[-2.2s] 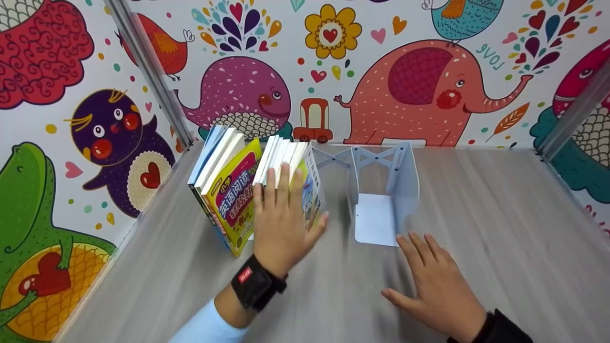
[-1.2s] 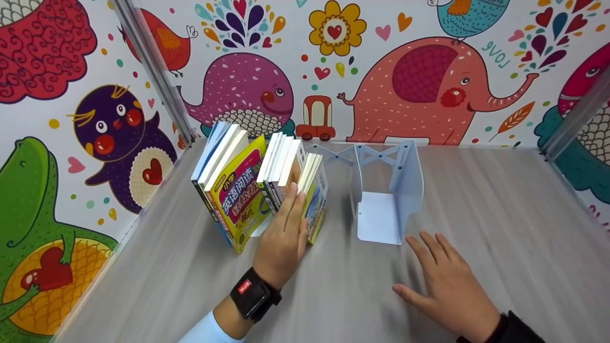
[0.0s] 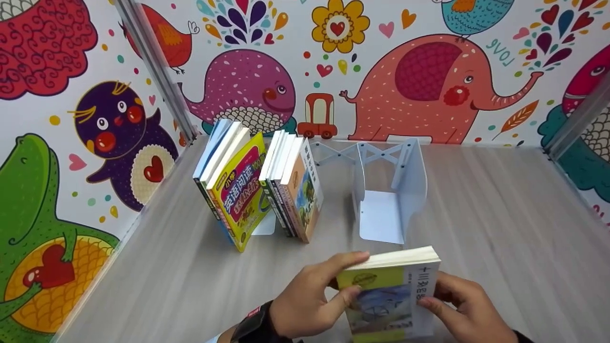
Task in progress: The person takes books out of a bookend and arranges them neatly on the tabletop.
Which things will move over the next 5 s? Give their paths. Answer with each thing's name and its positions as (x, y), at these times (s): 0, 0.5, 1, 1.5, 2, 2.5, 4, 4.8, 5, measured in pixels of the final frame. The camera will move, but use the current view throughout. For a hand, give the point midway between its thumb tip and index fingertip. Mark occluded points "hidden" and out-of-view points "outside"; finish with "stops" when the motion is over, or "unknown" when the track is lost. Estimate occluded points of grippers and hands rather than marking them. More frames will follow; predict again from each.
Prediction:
yellow and white paperback book: (391, 295) (448, 284) (456, 279) (449, 272) stops
orange and white paperback book: (302, 191) (302, 191) (302, 191) (302, 191) (302, 191) (302, 191) (311, 194) (355, 250) (377, 275)
left hand: (362, 275) (347, 260) (348, 259) (351, 261) (363, 274) (348, 244) (303, 213) (331, 261) (347, 284)
right hand: (416, 289) (473, 279) (478, 274) (466, 267) (395, 280) (387, 291) (393, 283) (403, 272) (406, 272)

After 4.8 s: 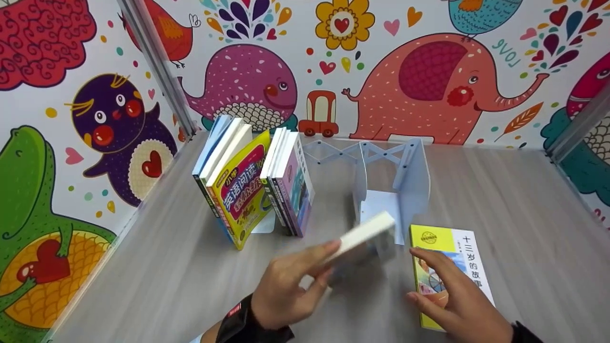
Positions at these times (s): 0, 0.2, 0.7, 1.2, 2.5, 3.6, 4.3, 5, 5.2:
orange and white paperback book: (357, 252) (380, 278) (395, 302) (445, 281) (453, 274) stops
left hand: (332, 262) (349, 286) (361, 303) (354, 289) (351, 280) (366, 288) (348, 266) (307, 187) (296, 173)
right hand: (405, 274) (407, 274) (422, 306) (473, 285) (491, 286) (388, 291) (389, 295) (392, 301) (391, 301)

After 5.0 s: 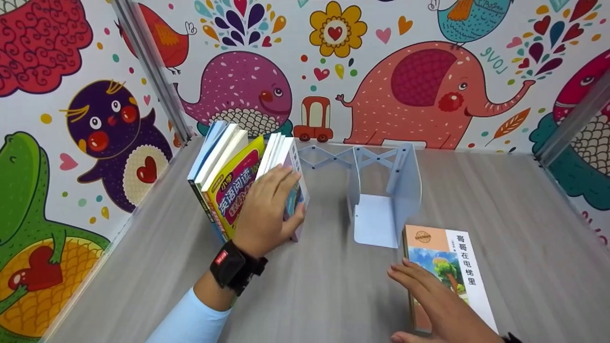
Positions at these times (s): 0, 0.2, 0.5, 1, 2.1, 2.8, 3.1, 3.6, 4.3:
purple and white paperback book: (294, 186) (294, 186) (294, 186) (292, 192) (321, 224) (386, 308) (406, 297) (468, 271) (455, 277)
left hand: (301, 191) (290, 178) (287, 179) (288, 199) (308, 240) (354, 314) (349, 294) (344, 290) (340, 288)
right hand: (385, 303) (385, 303) (386, 302) (384, 300) (388, 294) (408, 305) (439, 297) (500, 276) (483, 277)

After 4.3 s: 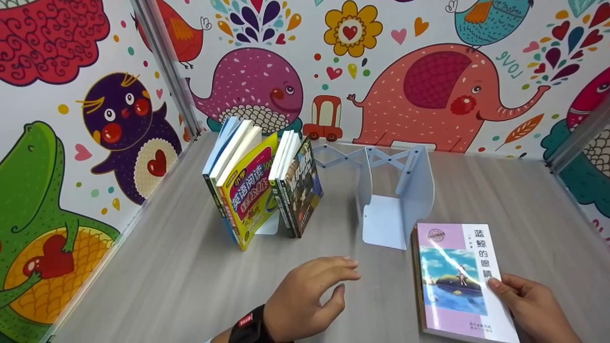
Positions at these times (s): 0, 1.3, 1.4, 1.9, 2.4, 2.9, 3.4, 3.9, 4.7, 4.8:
dark detective comic book: (302, 187) (302, 187) (302, 187) (302, 187) (302, 187) (309, 189) (319, 193) (344, 215) (376, 264) (390, 284)
left hand: (352, 287) (367, 292) (360, 279) (308, 188) (287, 178) (294, 197) (307, 212) (322, 227) (333, 266) (343, 287)
right hand: (492, 282) (397, 299) (394, 302) (397, 305) (399, 312) (403, 310) (406, 303) (411, 306) (414, 294) (421, 290)

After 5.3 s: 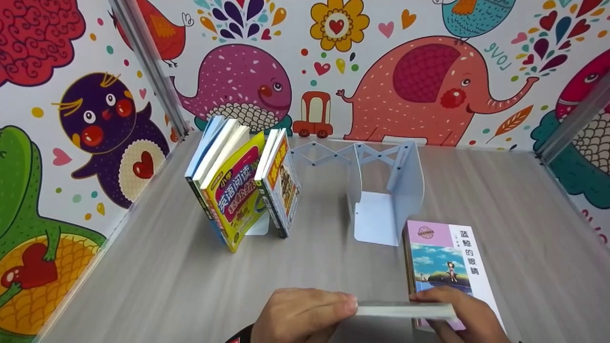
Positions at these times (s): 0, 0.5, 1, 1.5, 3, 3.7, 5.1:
dark detective comic book: (400, 314) (453, 271) (471, 282) (457, 281) stops
pale blue book with red and yellow title: (282, 184) (282, 184) (282, 184) (282, 184) (282, 184) (281, 185) (362, 269)
left hand: (353, 318) (346, 287) (349, 282) (342, 276) (284, 176) (272, 177) (320, 275)
right hand: (419, 307) (487, 282) (507, 291) (495, 288) (382, 296) (382, 298) (395, 290)

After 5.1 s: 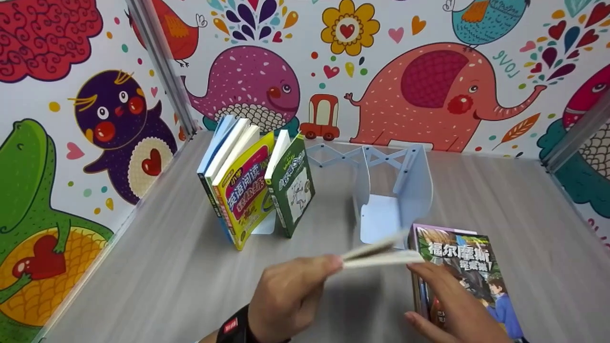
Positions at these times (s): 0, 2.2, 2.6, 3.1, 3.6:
pale blue book with red and yellow title: (376, 265) hidden (463, 280) stops
left hand: (331, 272) (345, 276) (346, 277) (324, 234) (282, 172)

